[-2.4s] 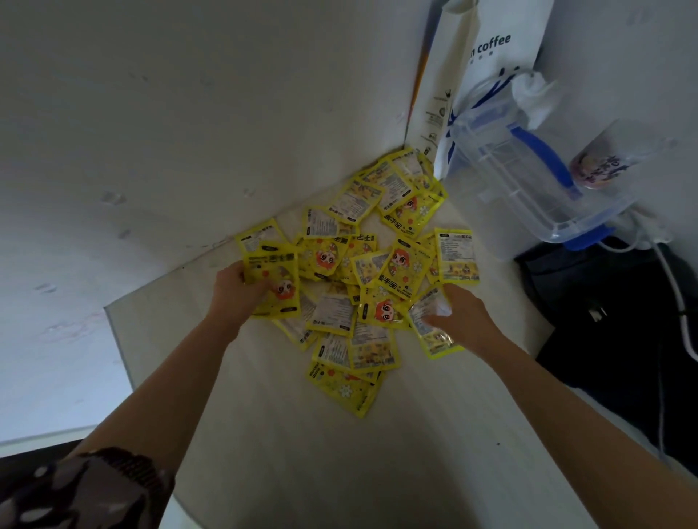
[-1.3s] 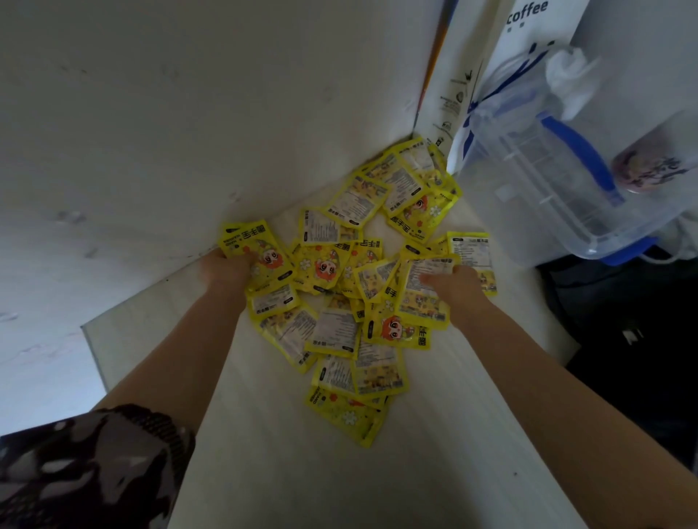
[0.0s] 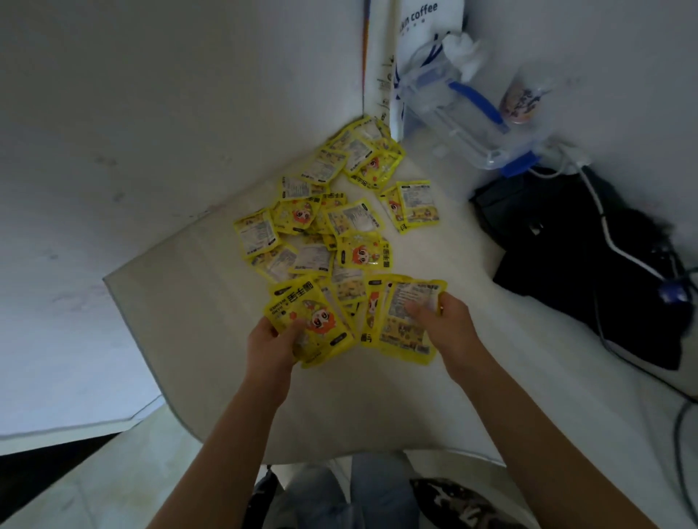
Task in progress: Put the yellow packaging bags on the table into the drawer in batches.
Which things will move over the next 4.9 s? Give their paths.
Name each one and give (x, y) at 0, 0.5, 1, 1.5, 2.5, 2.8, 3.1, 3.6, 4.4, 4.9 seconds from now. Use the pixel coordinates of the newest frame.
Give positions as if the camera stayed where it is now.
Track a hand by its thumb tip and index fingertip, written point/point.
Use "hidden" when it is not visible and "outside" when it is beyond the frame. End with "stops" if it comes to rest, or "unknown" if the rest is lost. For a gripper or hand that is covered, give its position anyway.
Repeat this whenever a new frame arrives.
bunch of yellow packets: (312, 321) (308, 428) outside outside outside outside outside outside outside outside
bunch of yellow packets: (405, 316) (402, 456) outside outside outside outside outside outside outside outside
left hand: (302, 323)/(301, 312) (299, 428)/(305, 413) outside outside outside outside outside outside outside outside
right hand: (408, 302)/(409, 296) (407, 456)/(415, 449) outside outside outside outside outside outside outside outside

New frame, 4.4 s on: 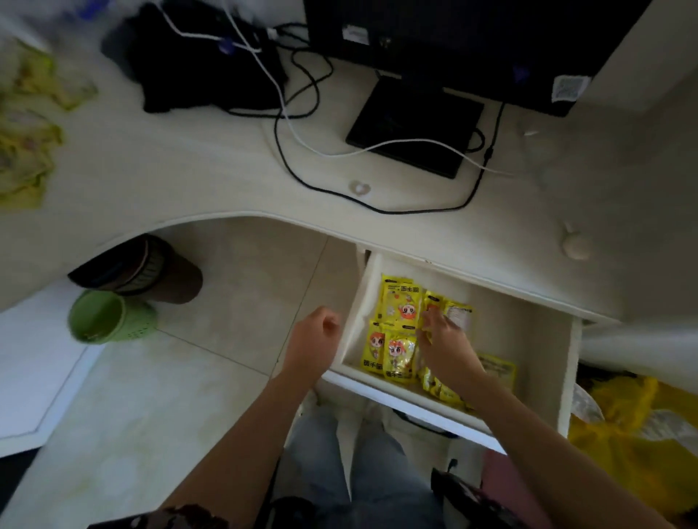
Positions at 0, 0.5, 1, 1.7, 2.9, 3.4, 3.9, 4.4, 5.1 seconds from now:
bunch of yellow packets: (42, 140) (42, 140) (42, 140) (42, 140) (42, 140) (39, 145) (52, 148) (58, 137) (29, 126)
left hand: (334, 327)/(338, 324) (189, 379)/(193, 367) (38, 374)/(47, 362) outside outside outside outside outside outside
right hand: (420, 328)/(421, 313) (267, 340)/(268, 325) (122, 316)/(131, 300) (44, 212)/(53, 205) (17, 130)/(22, 113) (29, 140)/(25, 119) (31, 145)/(44, 125) (31, 132)/(55, 123) (14, 119)/(13, 113)

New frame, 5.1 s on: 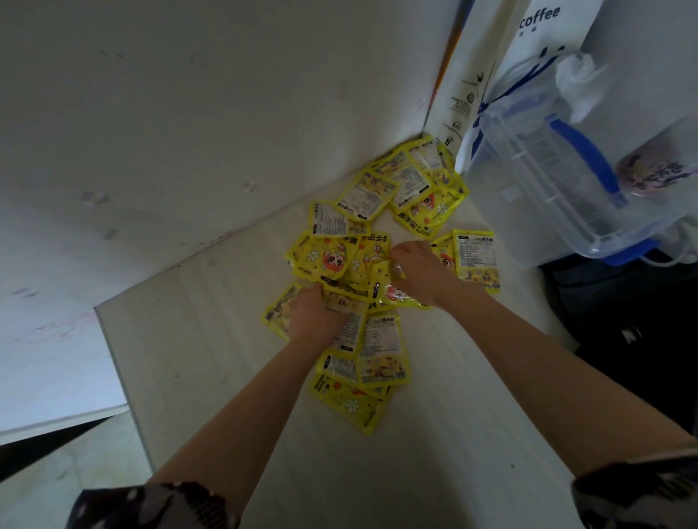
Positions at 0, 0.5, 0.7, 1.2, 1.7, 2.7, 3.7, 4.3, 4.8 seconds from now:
bunch of yellow packets: (336, 316) (339, 330) (333, 338) (279, 354) (289, 340) (299, 313) (275, 432) outside outside
bunch of yellow packets: (397, 286) (402, 295) (405, 297) (401, 344) (389, 354) (386, 355) (426, 406) outside outside
left hand: (349, 312)/(333, 301) (351, 321)/(332, 305) (342, 323)/(328, 306) (292, 336)/(275, 335) (298, 330)/(285, 326) (301, 298)/(282, 300) (273, 400)/(264, 394) outside/(294, 525) outside
right hand: (394, 279)/(389, 257) (399, 290)/(402, 265) (401, 296)/(407, 277) (398, 332)/(406, 330) (391, 341)/(398, 336) (387, 340)/(393, 332) (432, 397)/(434, 389) outside outside

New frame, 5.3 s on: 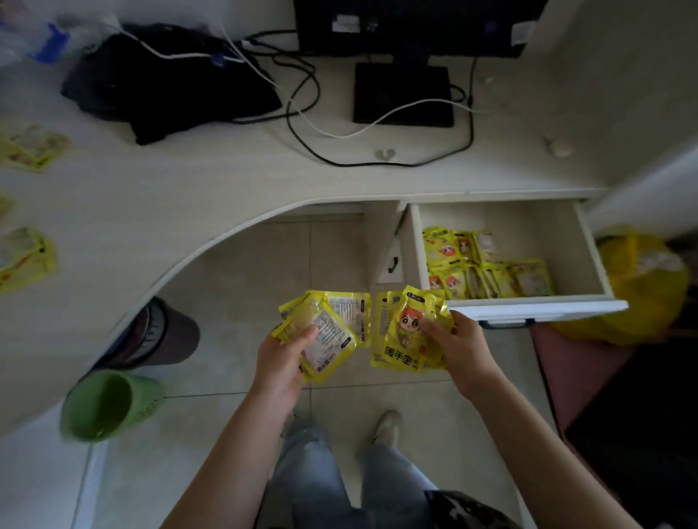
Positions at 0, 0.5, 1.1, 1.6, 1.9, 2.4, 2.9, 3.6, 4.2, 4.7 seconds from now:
bunch of yellow packets: (322, 333) (435, 311) (470, 265) (484, 259) (481, 255) (492, 248) (490, 244) (490, 244) (490, 244) hidden
bunch of yellow packets: (412, 329) (524, 322) (551, 263) (535, 247) (525, 247) (526, 243) (526, 241) (526, 241) hidden hidden
left hand: (321, 331)/(314, 324) (450, 306)/(442, 297) (490, 242)/(461, 252) (506, 237)/(462, 244) (499, 236)/(464, 238) (493, 247)/(473, 232) (486, 250)/(476, 246) (373, 308)/(366, 297) (207, 353)/(199, 342) (87, 306)/(85, 300)
right hand: (419, 320)/(418, 318) (542, 315)/(538, 312) (566, 247)/(566, 252) (544, 233)/(545, 236) (533, 238)/(531, 239) (545, 244)/(545, 234) (555, 236)/(547, 227) (415, 276)/(404, 267) (245, 289)/(237, 280) (127, 235)/(121, 231)

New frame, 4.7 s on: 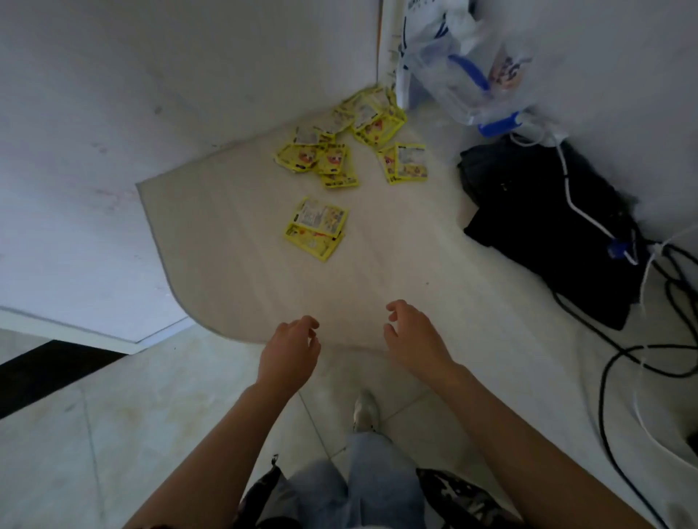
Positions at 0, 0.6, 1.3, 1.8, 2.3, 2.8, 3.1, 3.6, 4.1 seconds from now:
bunch of yellow packets: (320, 219) (320, 219) (328, 222) (323, 224) (309, 219) (322, 243) (323, 245) (321, 244) (300, 232)
bunch of yellow packets: (410, 161) (410, 161) (410, 161) (409, 163) (414, 176) (398, 164) (397, 164) (395, 174) (394, 188)
left hand: (314, 333)/(317, 321) (311, 232)/(315, 225) (323, 215)/(327, 196) (323, 217)/(319, 201) (307, 218)/(299, 208) (317, 238)/(318, 225) (314, 243)/(318, 227) (317, 238)/(321, 221) (294, 230)/(290, 219)
right hand: (388, 321)/(388, 305) (388, 223)/(392, 216) (409, 162)/(422, 161) (408, 176)/(425, 156) (420, 176)/(431, 169) (399, 160)/(410, 156) (396, 167)/(413, 155) (390, 177)/(413, 158) (388, 186)/(404, 180)

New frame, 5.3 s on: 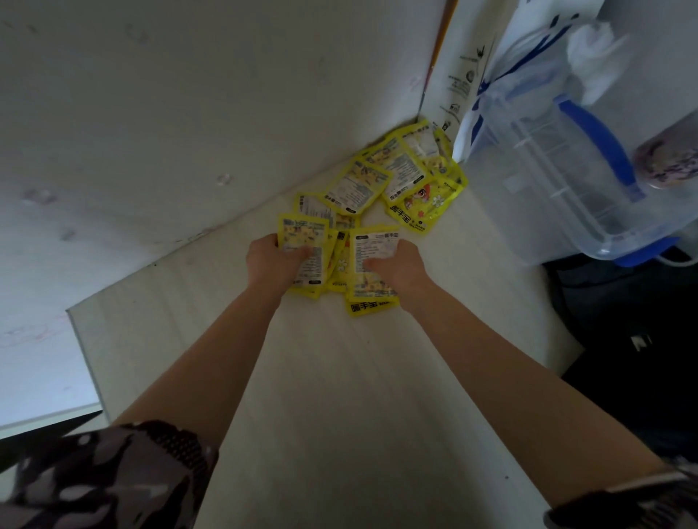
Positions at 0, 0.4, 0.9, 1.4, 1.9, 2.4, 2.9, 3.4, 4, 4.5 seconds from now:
bunch of yellow packets: (304, 252) (302, 260) (286, 318) (295, 408) (323, 524) outside outside outside outside outside
bunch of yellow packets: (374, 264) (374, 266) (404, 301) (426, 393) outside outside outside outside outside outside
single yellow packet: (372, 302) (372, 302) (363, 282) (368, 281) (368, 281) (368, 281) (368, 281) hidden hidden hidden
left hand: (309, 244)/(298, 239) (307, 251)/(296, 248) (291, 314)/(281, 306) (300, 405)/(290, 398) (325, 521)/(319, 510) outside outside outside outside outside
right hand: (363, 261)/(376, 249) (362, 263)/(378, 250) (394, 298)/(410, 282) (424, 393)/(432, 372) outside/(459, 513) outside outside outside outside outside

